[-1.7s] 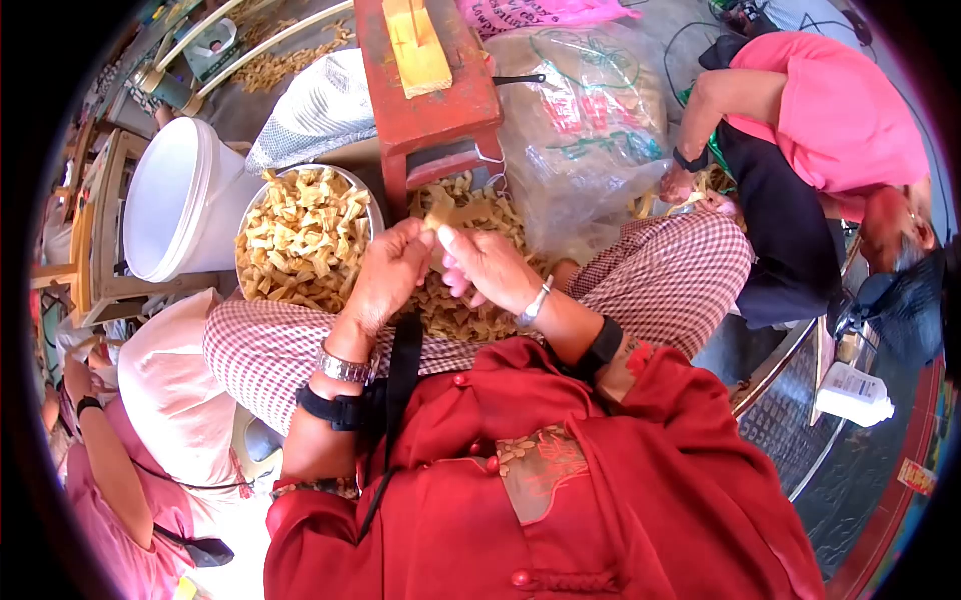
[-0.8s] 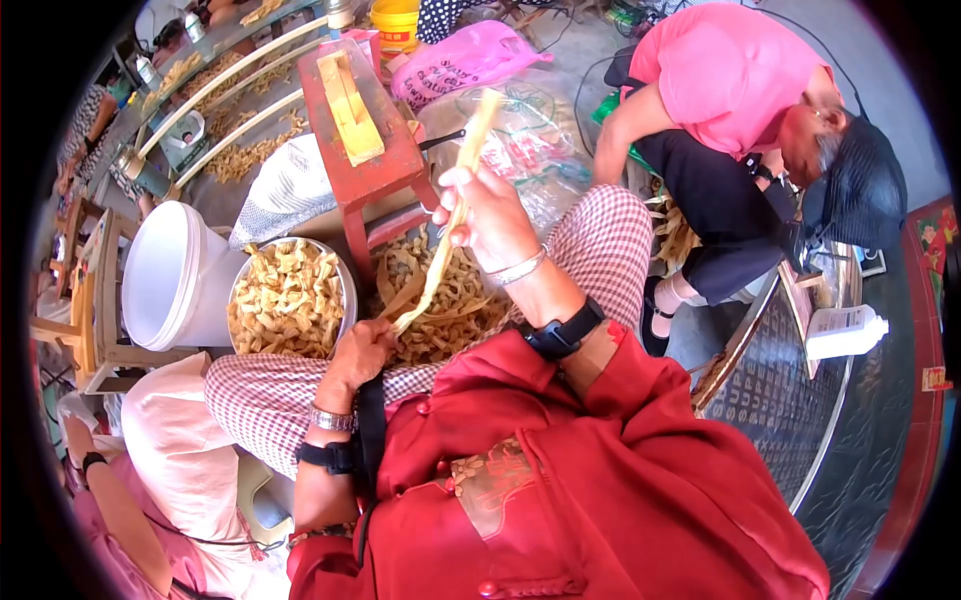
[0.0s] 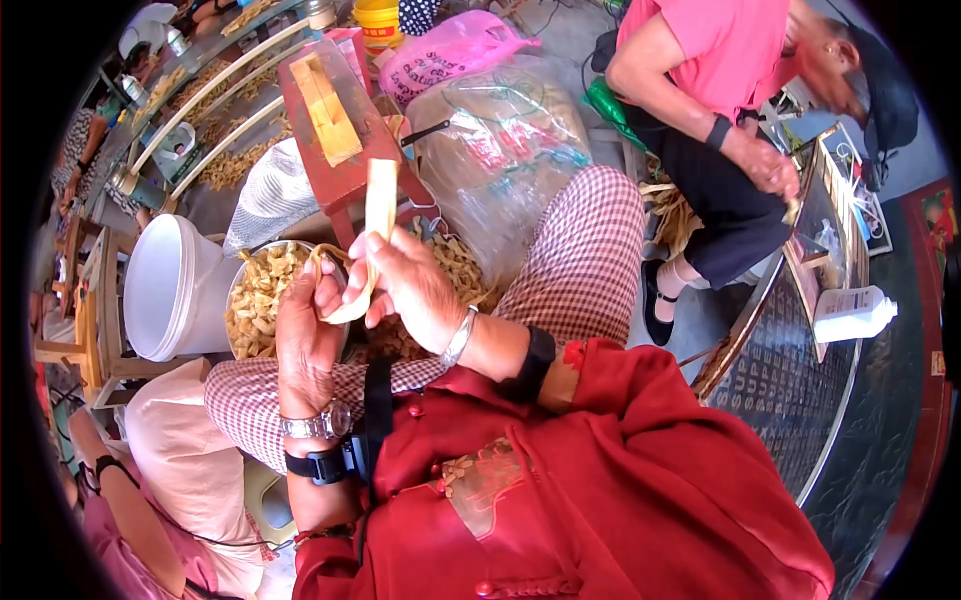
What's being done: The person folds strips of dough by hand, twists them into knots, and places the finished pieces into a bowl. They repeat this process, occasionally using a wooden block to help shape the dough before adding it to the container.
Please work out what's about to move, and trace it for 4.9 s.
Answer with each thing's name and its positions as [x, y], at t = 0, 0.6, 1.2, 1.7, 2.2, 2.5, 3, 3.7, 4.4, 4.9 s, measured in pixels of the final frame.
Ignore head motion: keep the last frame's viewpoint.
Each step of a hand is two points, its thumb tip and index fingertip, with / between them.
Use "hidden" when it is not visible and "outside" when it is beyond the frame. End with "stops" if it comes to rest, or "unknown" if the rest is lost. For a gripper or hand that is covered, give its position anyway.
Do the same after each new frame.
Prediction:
long pale yellow dough strip: [372, 247] [380, 256] [377, 294] [380, 284] [382, 292] [373, 281] [357, 283] [331, 104] [347, 187] [362, 249]
left hand: [310, 261]/[331, 268] [369, 262]/[361, 254] [362, 264]/[360, 251] [390, 266]/[392, 240] [339, 259]/[388, 263] [319, 247]/[371, 255] [367, 265]/[373, 277] [287, 107]/[296, 114] [339, 219]/[348, 249] [341, 243]/[347, 256]
right hand: [375, 234]/[355, 256] [384, 236]/[387, 267] [380, 269]/[381, 261] [388, 254]/[386, 260] [415, 231]/[416, 250] [424, 252]/[426, 261] [384, 281]/[387, 284] [356, 96]/[372, 103] [354, 175]/[368, 180] [362, 228]/[345, 230]

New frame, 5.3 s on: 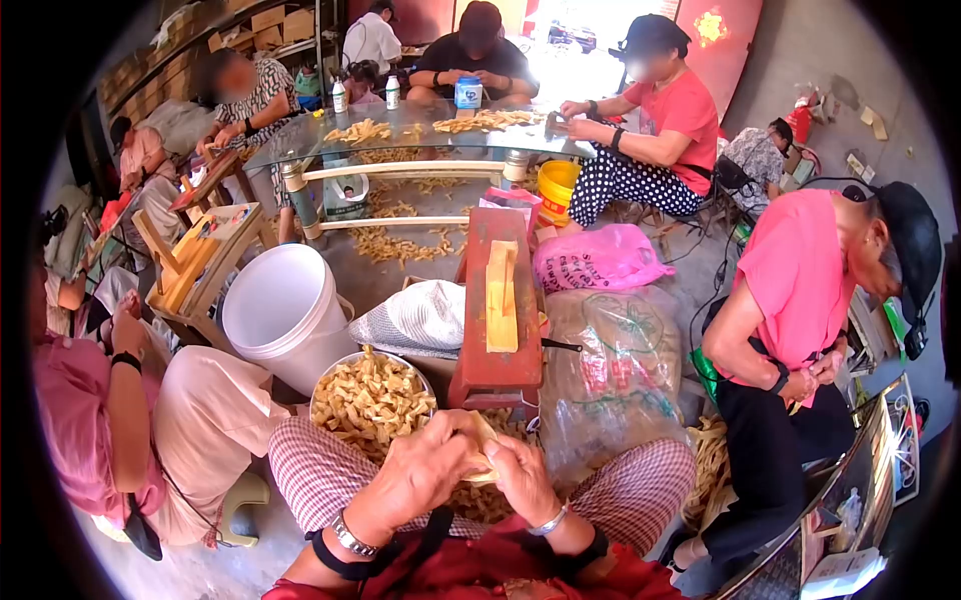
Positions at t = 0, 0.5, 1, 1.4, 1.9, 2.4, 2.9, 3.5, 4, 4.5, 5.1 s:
long pale yellow dough strip: [480, 453] [495, 492] [504, 494] [499, 474] [512, 452] [482, 434] [498, 393] [521, 292] [553, 360] [540, 385] [538, 375]
left hand: [476, 463]/[471, 454] [491, 490]/[495, 465] [498, 466]/[526, 475] [493, 438]/[524, 462] [473, 403]/[509, 422] [496, 424]/[496, 427] [468, 364]/[472, 367] [494, 276]/[493, 284] [494, 364]/[483, 372] [496, 315]/[487, 309] [503, 331]/[494, 323]
right hand: [489, 443]/[477, 449] [507, 484]/[504, 475] [526, 473]/[524, 459] [523, 482]/[532, 482] [540, 473]/[545, 477] [500, 456]/[499, 451] [530, 400]/[533, 415] [540, 293]/[549, 303] [548, 310]/[557, 320] [537, 311]/[530, 320] [522, 324]/[527, 322]

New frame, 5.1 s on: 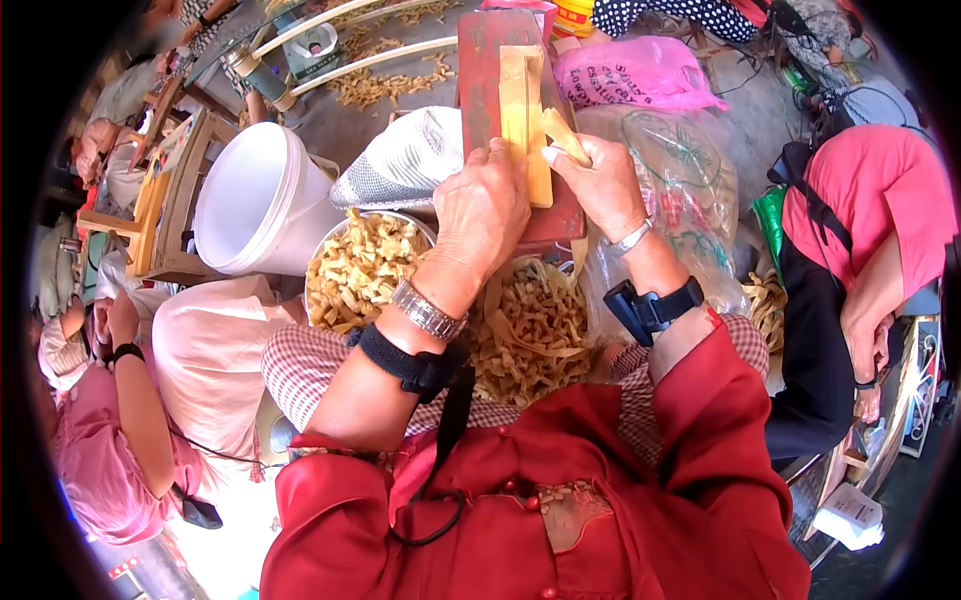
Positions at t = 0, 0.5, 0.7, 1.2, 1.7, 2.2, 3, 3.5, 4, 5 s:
long pale yellow dough strip: [577, 225] [598, 274] [583, 275] [535, 372] [517, 408] [504, 402] [524, 405] [545, 357] [506, 314] [484, 391]
wooden block with upright blade: [524, 129] [539, 146] stops
left hand: [518, 165]/[504, 155] [534, 209]/[516, 209] [534, 299]/[537, 316] [522, 349]/[527, 349] [515, 395]/[512, 393] [504, 394]/[501, 384] [521, 382]/[546, 373] [512, 330]/[533, 335] [463, 267]/[464, 278] [505, 333]/[501, 347]
right hand: [548, 152]/[555, 148] [624, 207]/[599, 210] [591, 306]/[570, 313] [543, 381]/[527, 370] [526, 377]/[522, 403] [506, 404]/[510, 386] [546, 372]/[546, 341] [584, 362]/[584, 360] [561, 334]/[570, 345] [480, 419]/[496, 405]

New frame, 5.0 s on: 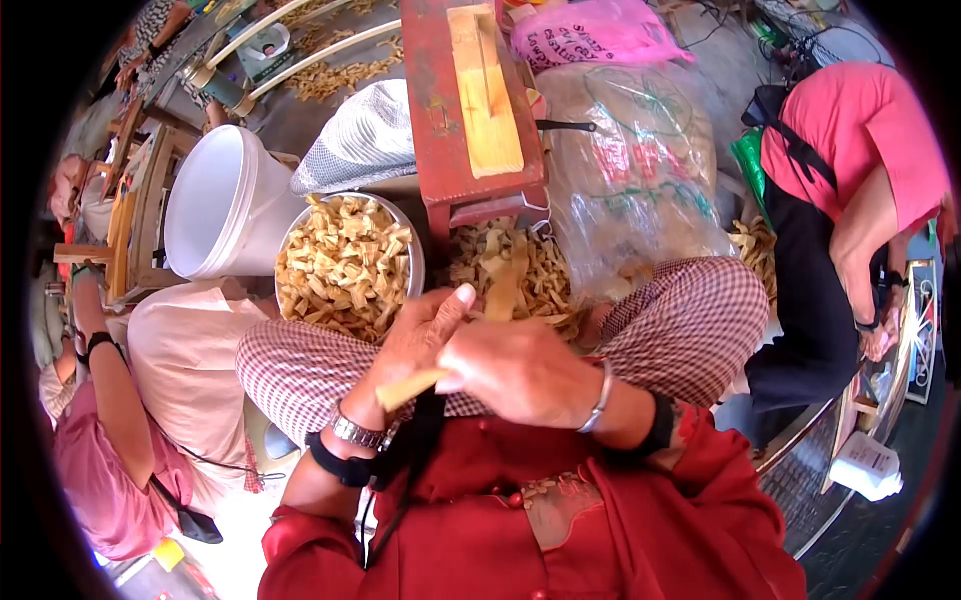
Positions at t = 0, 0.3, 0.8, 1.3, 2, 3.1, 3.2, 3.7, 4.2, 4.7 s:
long pale yellow dough strip: [451, 357] [446, 363] [473, 366] [474, 377] [483, 370] [472, 336] [485, 275] [515, 85] [431, 333] [472, 372]
left hand: [469, 292]/[470, 311] [462, 285]/[481, 302] [465, 361]/[462, 355] [465, 382]/[482, 317] [411, 319]/[478, 340] [406, 298]/[414, 304] [410, 239]/[420, 250] [458, 62]/[461, 79] [454, 265]/[448, 291] [441, 306]/[441, 337]
right hand: [444, 386]/[459, 369] [450, 415]/[453, 414] [475, 325]/[468, 343] [498, 353]/[480, 344] [533, 347]/[551, 358] [529, 336]/[543, 351] [539, 276]/[557, 290] [536, 83]/[554, 103] [455, 342]/[463, 322] [502, 335]/[481, 338]

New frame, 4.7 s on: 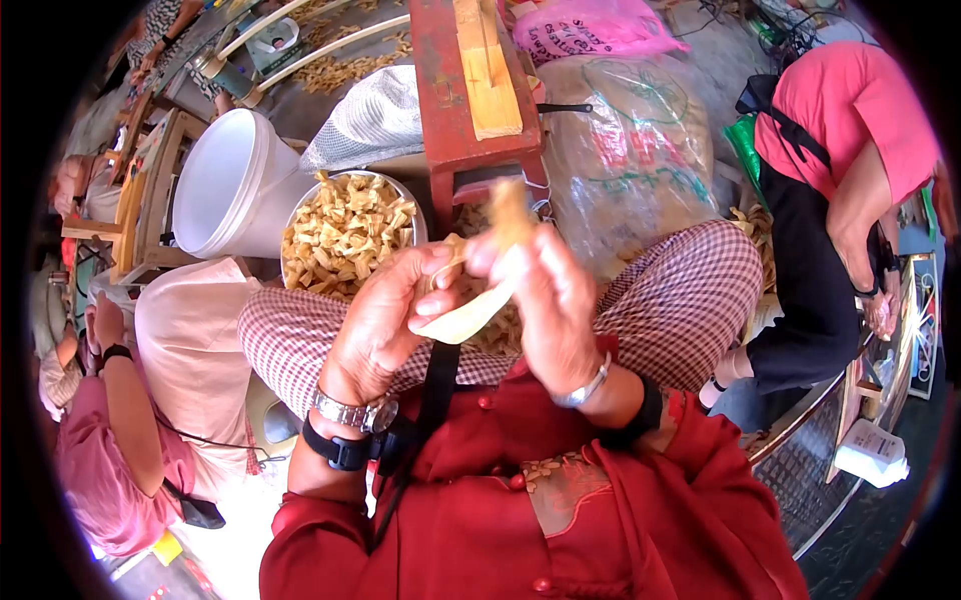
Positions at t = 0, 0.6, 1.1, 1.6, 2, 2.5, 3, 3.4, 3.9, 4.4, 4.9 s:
long pale yellow dough strip: [473, 307] [450, 318] [454, 317] [498, 306] [488, 287] [462, 192] [529, 79] [472, 198] [411, 319] [458, 308] [461, 320]
left hand: [444, 247]/[443, 278] [442, 298]/[432, 288] [474, 302]/[478, 250] [406, 265]/[475, 283] [445, 256]/[467, 274] [394, 160]/[400, 169] [458, 50]/[458, 61] [441, 200]/[437, 215] [436, 238]/[456, 255] [448, 294]/[459, 294] [446, 315]/[435, 295]
right hand: [502, 262]/[483, 271] [448, 281]/[456, 302] [473, 282]/[462, 278] [577, 266]/[568, 280] [529, 292]/[526, 290] [514, 200]/[535, 223] [544, 73]/[560, 83] [494, 203]/[482, 203] [420, 359]/[411, 364] [476, 251]/[457, 242] [473, 289]/[465, 316]

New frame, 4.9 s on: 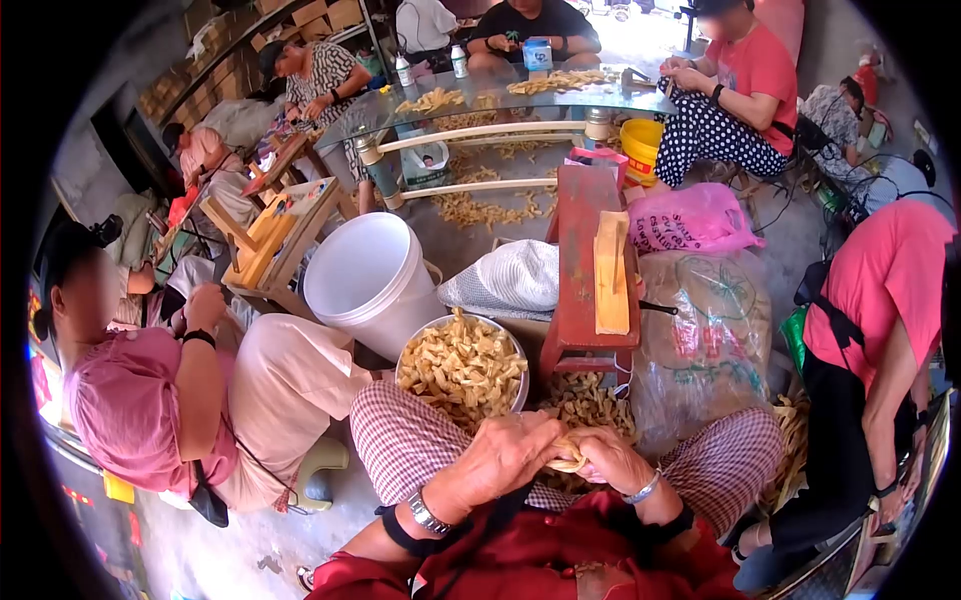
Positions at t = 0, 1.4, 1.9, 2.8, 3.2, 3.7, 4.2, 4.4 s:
long pale yellow dough strip: [565, 454] [612, 457] [555, 425] [636, 263] [604, 362] [542, 463] [561, 456] [557, 434]
left hand: [557, 449]/[555, 434] [557, 423]/[581, 456] [582, 431]/[578, 425] [601, 249]/[603, 258] [580, 358]/[576, 372] [578, 408]/[594, 425] [559, 453]/[576, 430] [549, 439]/[566, 417]
right hand: [577, 437]/[564, 453] [670, 431]/[652, 446] [583, 449]/[578, 446] [653, 268]/[660, 286] [615, 372]/[613, 381] [503, 509]/[506, 505] [591, 416]/[572, 420] [572, 414]/[562, 431]

